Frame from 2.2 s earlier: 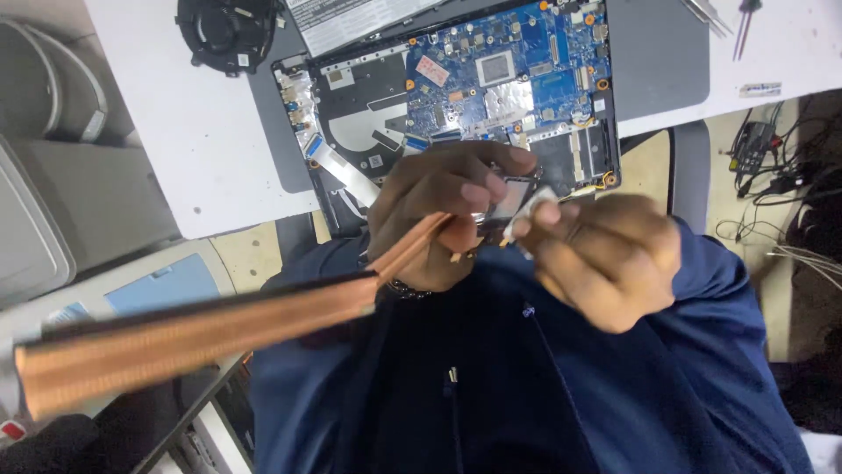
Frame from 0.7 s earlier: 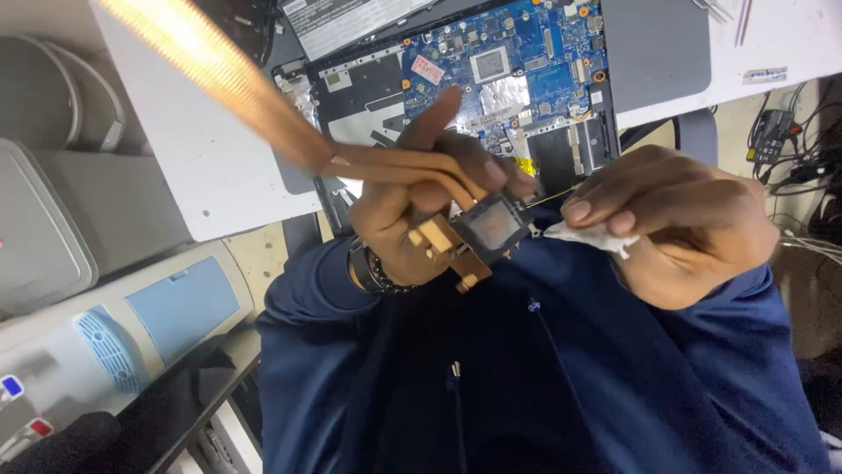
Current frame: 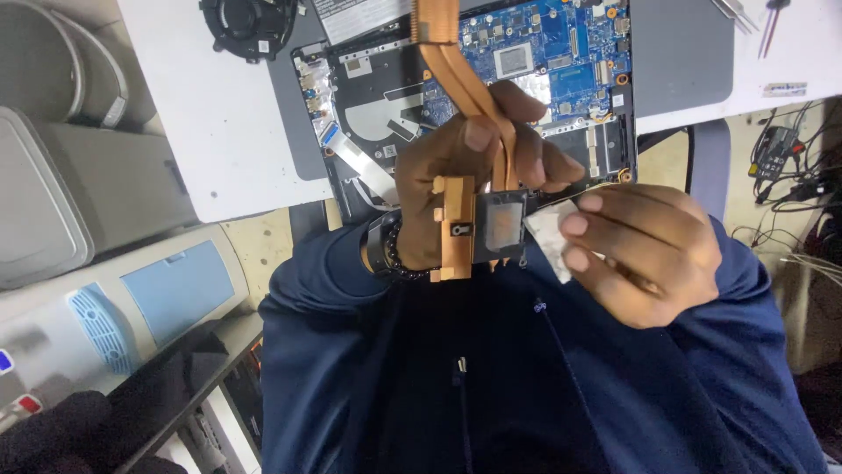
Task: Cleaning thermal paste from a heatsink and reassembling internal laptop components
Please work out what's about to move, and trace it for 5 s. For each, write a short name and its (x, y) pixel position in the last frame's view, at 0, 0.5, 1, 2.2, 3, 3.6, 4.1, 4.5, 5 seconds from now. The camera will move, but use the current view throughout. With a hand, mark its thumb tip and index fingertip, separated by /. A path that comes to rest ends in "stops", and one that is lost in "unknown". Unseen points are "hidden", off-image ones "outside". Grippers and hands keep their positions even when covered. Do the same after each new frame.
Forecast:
copper laptop heatsink: (489, 125) (488, 131) (485, 130) (492, 140) (492, 140) (486, 137) (497, 132) (520, 142) (522, 157)
crumpled white tissue: (550, 237) (558, 199) (553, 209) (524, 208) (511, 235) (515, 222) (630, 277) (553, 199) (546, 217)
left hand: (490, 128)/(534, 115) (479, 123)/(529, 113) (474, 133)/(526, 121) (473, 122)/(529, 120) (474, 120)/(543, 115) (468, 120)/(530, 107) (471, 124)/(530, 111) (517, 127)/(578, 104) (515, 132)/(556, 146)
right hand: (575, 254)/(586, 254) (558, 205)/(616, 188) (550, 237)/(562, 217) (514, 219)/(521, 226) (509, 220)/(513, 236) (505, 221)/(513, 233) (612, 250)/(623, 270) (566, 205)/(552, 207) (573, 216)/(591, 214)

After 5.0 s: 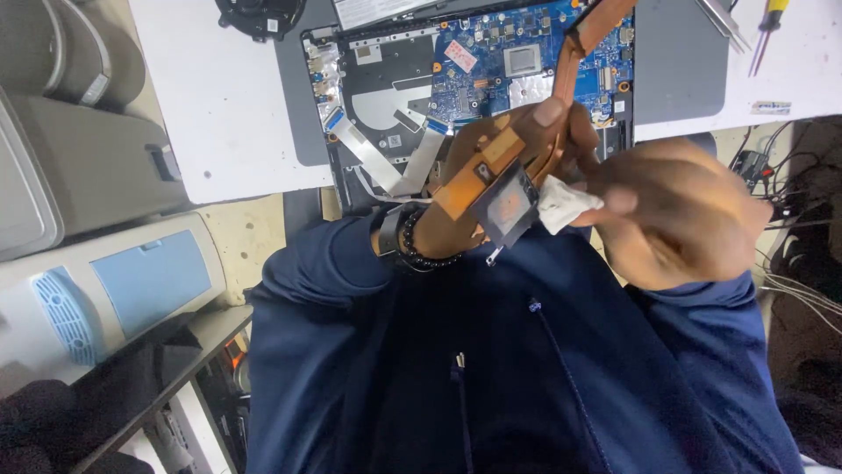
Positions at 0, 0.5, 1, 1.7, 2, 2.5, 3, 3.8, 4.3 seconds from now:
copper laptop heatsink: (550, 138) (576, 138) (580, 133) (579, 127) (578, 124) (580, 128) (588, 136) (593, 116) (594, 109)
crumpled white tissue: (563, 204) (547, 205) (539, 203) (539, 191) (538, 179) (540, 187) (585, 191) (531, 173) (532, 173)
left hand: (546, 112)/(584, 129) (544, 166)/(585, 125) (525, 160)/(573, 126) (534, 141)/(567, 160) (518, 124)/(569, 139) (514, 142)/(560, 155) (532, 152)/(597, 138) (526, 134)/(575, 127) (528, 132)/(577, 129)
right hand: (591, 203)/(608, 202) (567, 212)/(568, 198) (563, 211)/(558, 200) (554, 194)/(554, 189) (554, 189)/(555, 183) (561, 204)/(556, 190) (622, 168)/(621, 173) (556, 175)/(546, 169) (583, 179)/(552, 171)

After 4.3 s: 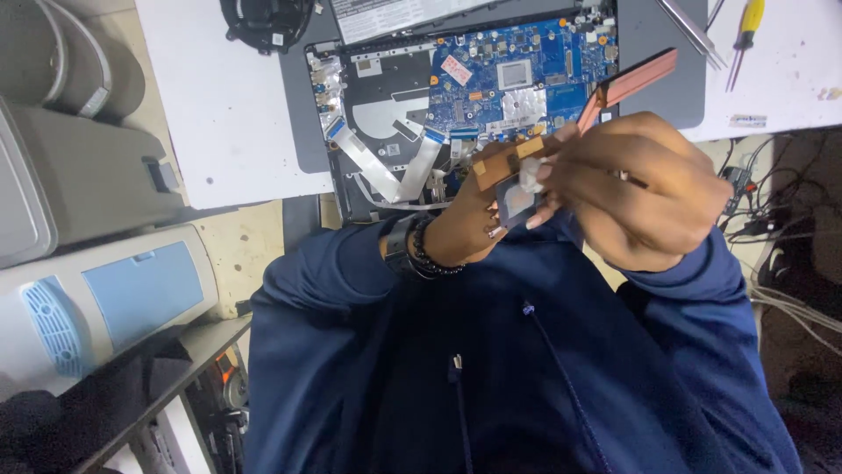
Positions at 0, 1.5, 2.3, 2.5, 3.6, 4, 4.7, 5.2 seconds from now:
copper laptop heatsink: (585, 121) (547, 145) (550, 149) (547, 149) (550, 153) (584, 173) (586, 146) (573, 136)
crumpled white tissue: (531, 174) (529, 177) (537, 175) (536, 175) (523, 181) (644, 219) (661, 159) (691, 130)
left hand: (523, 142)/(570, 140) (540, 162)/(577, 160) (532, 200)/(593, 184) (534, 153)/(578, 185) (558, 180)/(573, 193) (565, 174)/(618, 146) (517, 188)/(603, 147) (560, 123)/(613, 149)
right hand: (579, 179)/(550, 172) (571, 160)/(546, 164) (568, 162)/(563, 162) (560, 162)/(556, 167) (560, 175)/(543, 177) (644, 196)/(663, 177) (662, 174)/(665, 158) (713, 139)/(697, 124)

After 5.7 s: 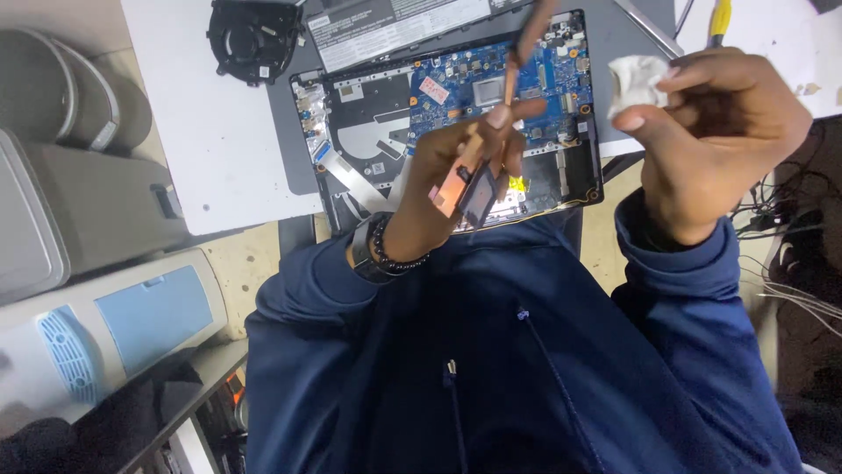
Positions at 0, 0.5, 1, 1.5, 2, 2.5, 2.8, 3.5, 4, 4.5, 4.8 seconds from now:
copper laptop heatsink: (500, 121) (492, 93) (473, 117) (480, 235) (501, 219) (497, 222) (481, 184) (489, 167) (477, 162) (468, 166) (481, 168)
crumpled white tissue: (638, 83) (584, 80) (565, 79) (562, 101) (545, 122) (562, 132) (558, 132) (541, 101) (565, 105) stops
left hand: (497, 155)/(510, 110) (480, 125)/(506, 119) (516, 142)/(529, 123) (510, 194)/(500, 171) (555, 159)/(529, 136) (527, 141)/(528, 131) (539, 176)/(525, 165) (528, 157)/(528, 137) (538, 142)/(528, 140) (536, 143)/(540, 126) (534, 146)/(538, 127)
right hand: (613, 106)/(676, 81) (588, 86)/(611, 81) (581, 89)/(584, 97) (575, 99)/(619, 105) (573, 116)/(589, 132) (595, 122)/(614, 114) (568, 95)/(594, 85) (547, 124)/(562, 106) (541, 115)/(584, 79) (565, 104)/(581, 84) (571, 116)/(586, 100)

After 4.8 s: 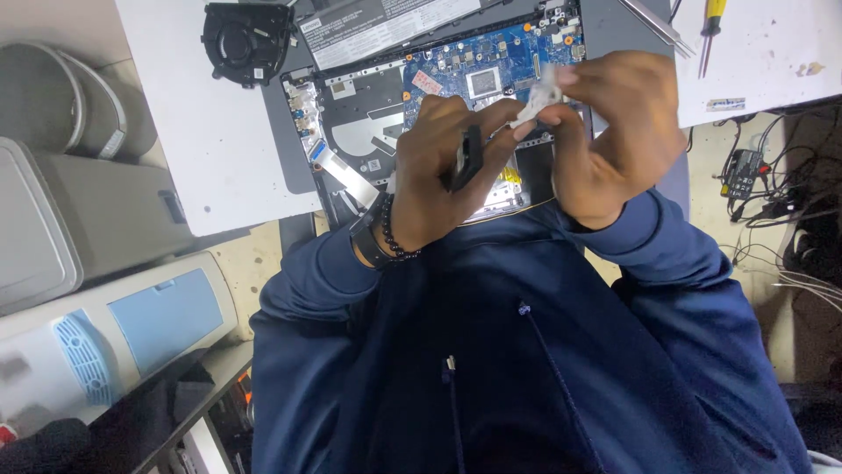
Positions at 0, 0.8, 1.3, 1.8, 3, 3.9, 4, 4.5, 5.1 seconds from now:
copper laptop heatsink: (464, 161) (373, 115) (338, 134) (238, 170) (234, 307) (279, 305) (278, 309) (290, 297) (231, 301)
crumpled white tissue: (539, 96) (555, 121) (498, 164) (478, 193) (389, 191) (426, 185) (426, 177) (427, 170) (409, 177)
left hand: (517, 136)/(520, 117) (360, 78)/(424, 102) (305, 89)/(367, 121) (269, 128)/(339, 172) (232, 332)/(332, 267) (297, 314)/(356, 253) (301, 312)/(360, 251) (315, 301)/(360, 243) (225, 297)/(310, 255)
right hand: (549, 103)/(566, 87) (558, 105)/(593, 95) (518, 190)/(511, 184) (491, 196)/(491, 188) (397, 196)/(397, 182) (384, 193)/(386, 177) (384, 182)/(388, 170) (379, 180)/(387, 172) (416, 169)/(442, 158)

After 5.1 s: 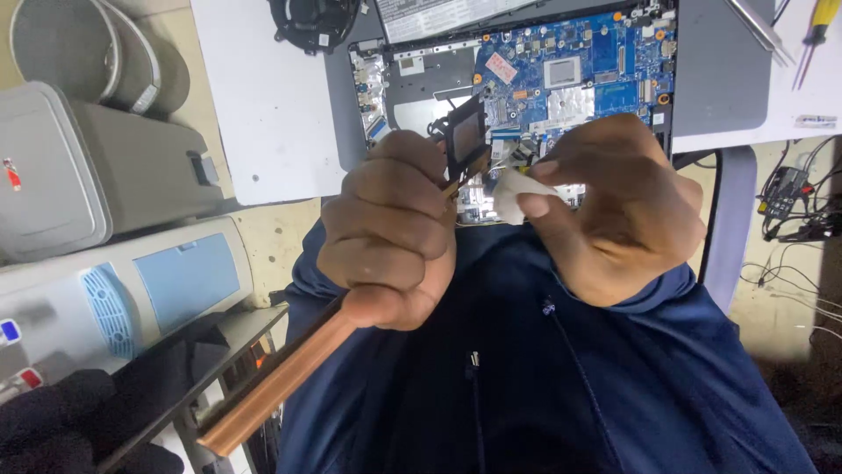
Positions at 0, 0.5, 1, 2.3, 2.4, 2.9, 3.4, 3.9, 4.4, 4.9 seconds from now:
copper laptop heatsink: (345, 313) (355, 323) (349, 319) (274, 187) (279, 162) (238, 252) (226, 260) (230, 221) (233, 221) (239, 208)
crumpled white tissue: (517, 194) (473, 159) (459, 137) (575, 135) (574, 148) (503, 190) (492, 171) (496, 178) (496, 163) (509, 136)
left hand: (352, 314)/(413, 268) (376, 327)/(429, 268) (373, 322)/(430, 270) (268, 135)/(344, 204) (263, 104)/(337, 185) (216, 210)/(322, 251) (218, 208)/(316, 245) (246, 161)/(316, 207) (264, 158)/(322, 205) (262, 145)/(322, 195)
right hand: (528, 187)/(557, 178) (472, 146)/(498, 158) (475, 137)/(481, 146) (564, 106)/(581, 112) (557, 120)/(586, 125) (514, 179)/(548, 181) (479, 180)/(522, 172) (480, 178)/(532, 192) (491, 165)/(533, 178) (510, 137)/(549, 149)

